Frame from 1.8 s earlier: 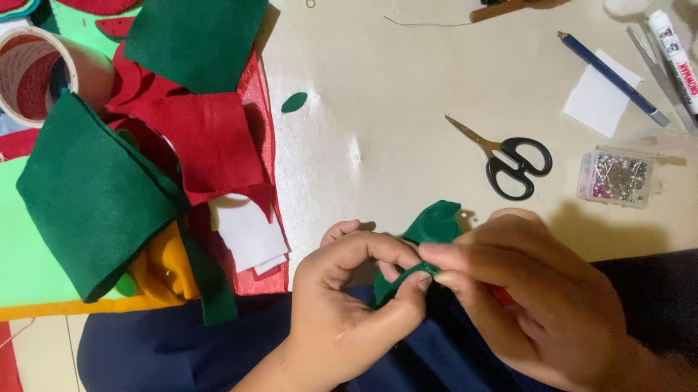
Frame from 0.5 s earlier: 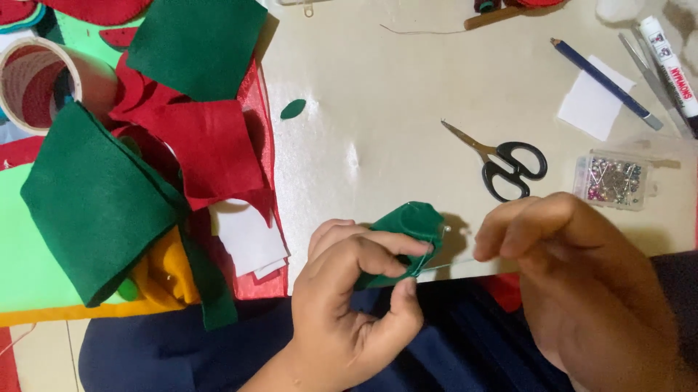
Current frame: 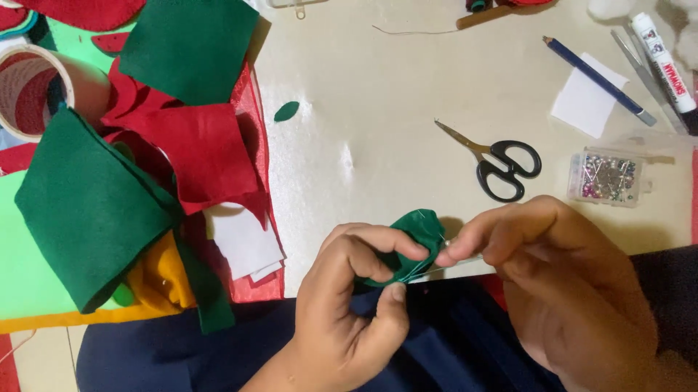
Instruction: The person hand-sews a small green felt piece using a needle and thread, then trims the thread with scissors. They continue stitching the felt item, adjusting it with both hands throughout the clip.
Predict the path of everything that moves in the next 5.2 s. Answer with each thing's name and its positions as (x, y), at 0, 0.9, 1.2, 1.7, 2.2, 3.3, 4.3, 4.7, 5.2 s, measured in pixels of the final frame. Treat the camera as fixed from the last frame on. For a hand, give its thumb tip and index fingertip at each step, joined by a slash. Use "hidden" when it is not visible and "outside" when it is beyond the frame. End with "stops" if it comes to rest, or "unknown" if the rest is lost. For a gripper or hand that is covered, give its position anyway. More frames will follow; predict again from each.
small stitched green felt piece: (408, 244) (400, 237) (410, 261) (403, 255) (409, 262) (368, 231) (346, 227) (363, 232) (360, 225)
needle with green thread: (449, 265) (425, 276) (428, 276) (433, 283) (434, 284) (414, 297) (446, 295) (457, 293) (458, 290)
left hand: (396, 280)/(380, 285) (393, 283)/(376, 289) (405, 298)/(394, 296) (395, 294)/(384, 291) (412, 305)/(396, 299) (366, 268)/(356, 265) (355, 257)/(344, 259) (380, 270)/(362, 276) (374, 259)/(359, 256)
right hand: (509, 253)/(492, 255) (442, 272)/(488, 260) (444, 274)/(489, 263) (451, 286)/(498, 277) (448, 275)/(498, 268) (434, 307)/(464, 247) (613, 379)/(614, 357) (686, 379)/(657, 391) (683, 351)/(674, 379)

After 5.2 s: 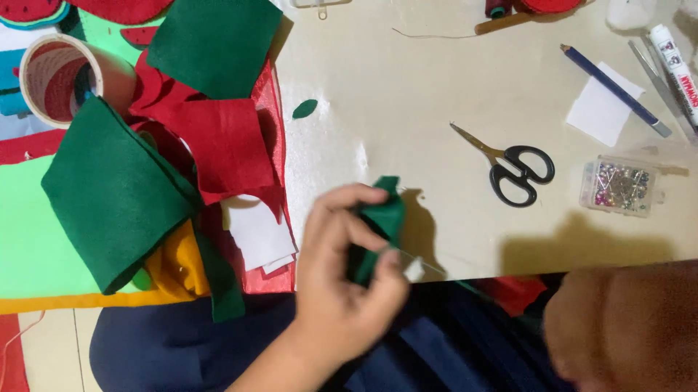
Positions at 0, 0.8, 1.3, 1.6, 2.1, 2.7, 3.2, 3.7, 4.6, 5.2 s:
small stitched green felt piece: (380, 223) (410, 233) (390, 198) (399, 195) (347, 170) (388, 186) (391, 190) (394, 193) (403, 212) (383, 201)
black-handled scissors: (505, 162) (505, 162) (505, 162) (505, 162) (511, 163) (494, 249) (495, 252) (499, 260) (494, 154) (494, 154)
needle with green thread: (474, 291) (476, 289) (441, 310) hidden hidden hidden hidden hidden hidden hidden
left hand: (391, 257)/(378, 254) (425, 268)/(412, 265) (377, 246)/(393, 244) (380, 246)/(392, 255) (374, 224)/(382, 233) (386, 229)/(389, 249) (396, 239)/(398, 257) (398, 239)/(401, 260) (377, 231)/(375, 240) (381, 216)/(319, 163)
right hand: outside/(692, 387) outside/(656, 390) outside (486, 320)/(465, 316) (524, 190)/(539, 164) (530, 235)/(542, 222) (512, 246)/(512, 227) (538, 268)/(514, 243) (457, 242)/(460, 220) (549, 189)/(541, 194)

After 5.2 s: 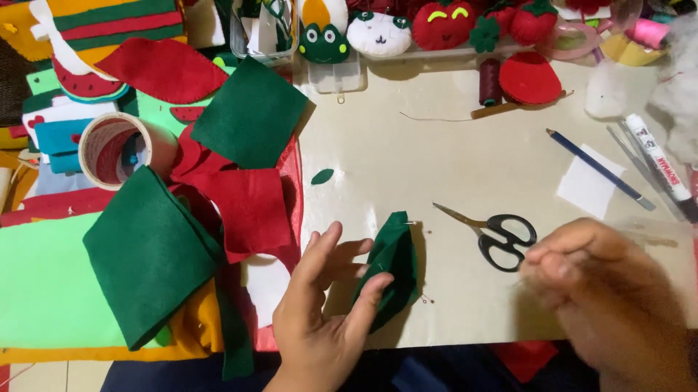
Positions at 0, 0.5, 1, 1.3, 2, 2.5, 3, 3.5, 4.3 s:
small stitched green felt piece: (390, 267) (416, 285) (415, 312) (416, 314) (412, 354) (411, 327) (426, 333) (423, 338) (428, 334)
left hand: (388, 279)/(335, 232) (416, 322)/(412, 282) (407, 335)/(393, 331) (389, 361)/(391, 296) (425, 357)/(427, 328) (429, 337)/(420, 331) (439, 344)/(424, 298) (450, 344)/(436, 310) (448, 350)/(435, 341)
right hand: (543, 258)/(536, 261) (444, 310)/(437, 291) (450, 320)/(453, 336) (458, 318)/(453, 322) (439, 328)/(443, 332) (447, 333)/(434, 314) (452, 335)/(442, 330) (464, 331)/(455, 335) (463, 337)/(456, 338)

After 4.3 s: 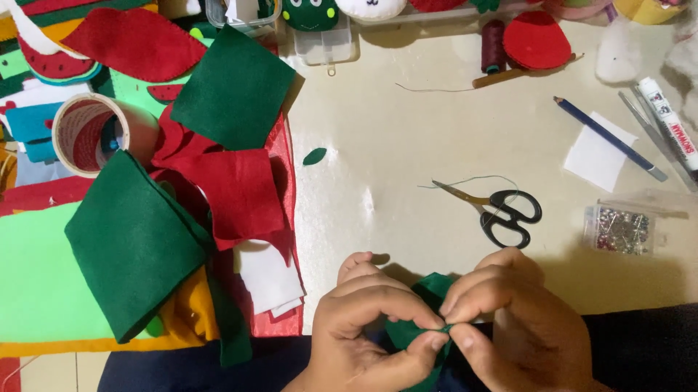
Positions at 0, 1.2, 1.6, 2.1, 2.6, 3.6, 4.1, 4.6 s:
small stitched green felt piece: (425, 321) (428, 264) (424, 256) (404, 330) (402, 330) (416, 297) (423, 261) (421, 255)
ball-head sewing pin: hidden hidden hidden (452, 322) (457, 223) (441, 218) stops
left hand: (446, 336)/(433, 328) (385, 311)/(404, 234) (432, 345)/(433, 270) (439, 341)/(432, 326) (417, 318)/(412, 305) (351, 249)/(358, 244) (363, 252)/(370, 239) (363, 248)/(368, 238)
right hand: (462, 324)/(455, 325) (402, 339)/(424, 307) (471, 298)/(472, 317) (471, 333)/(471, 353) (468, 223)/(478, 237) (478, 271)/(461, 262) (472, 230)/(452, 218) (398, 318)/(393, 255)

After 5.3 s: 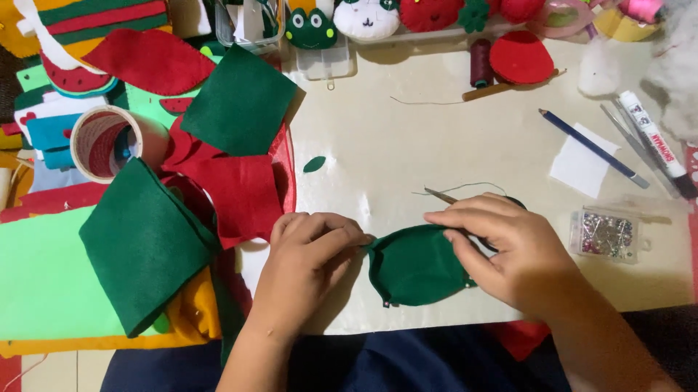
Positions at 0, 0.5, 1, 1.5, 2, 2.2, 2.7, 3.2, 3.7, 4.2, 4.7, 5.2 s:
small stitched green felt piece: (420, 265) (417, 265) (417, 265) (414, 280) (425, 295) (441, 334) outside outside outside (351, 309) (363, 334) (362, 326)
left hand: (358, 250)/(368, 241) (356, 250)/(367, 240) (357, 250)/(368, 240) (367, 267)/(365, 264) (417, 329)/(404, 335) (454, 390)/(429, 360) outside outside outside (302, 249)/(325, 244) (316, 282)/(328, 251) (316, 269)/(334, 256)
right hand: (451, 235)/(425, 220) (463, 230)/(430, 218) (459, 225)/(442, 212) (448, 239)/(427, 224) (425, 328)/(420, 317) (459, 354)/(457, 354) outside outside outside (487, 300)/(486, 299) (487, 192)/(464, 171) (508, 185)/(489, 172)

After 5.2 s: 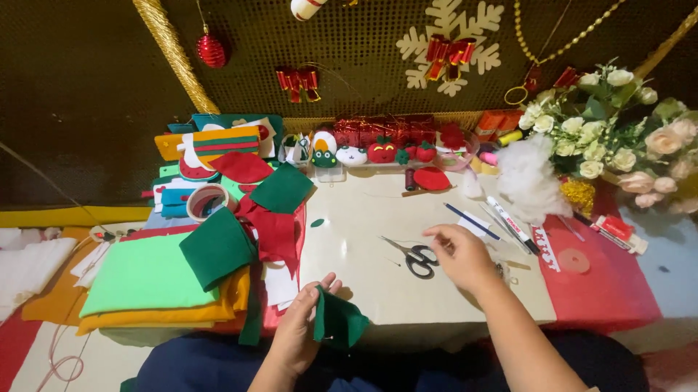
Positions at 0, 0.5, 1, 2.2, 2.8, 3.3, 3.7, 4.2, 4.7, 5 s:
small stitched green felt piece: (339, 319) (340, 318) (349, 316) (305, 294) stops
needle with green thread: hidden hidden (478, 222) (490, 357) (467, 342) (461, 368) (450, 383) (449, 365) hidden hidden
left hand: (314, 284)/(326, 284) (316, 285)/(322, 291) (337, 288)/(340, 285) (449, 384)/(456, 384) (402, 344)/(418, 348) (410, 359)/(426, 355) (430, 371)/(403, 388) outside (408, 369)/(376, 365) (378, 345)/(342, 281)
right hand: (433, 244)/(423, 238) (420, 245)/(417, 250) (492, 216)/(490, 214) (526, 271)/(524, 271) (505, 323)/(501, 322) (499, 363)/(493, 367) (489, 320)/(489, 325) (475, 296)/(479, 303) (532, 307)/(532, 310) (540, 354)/(539, 346)

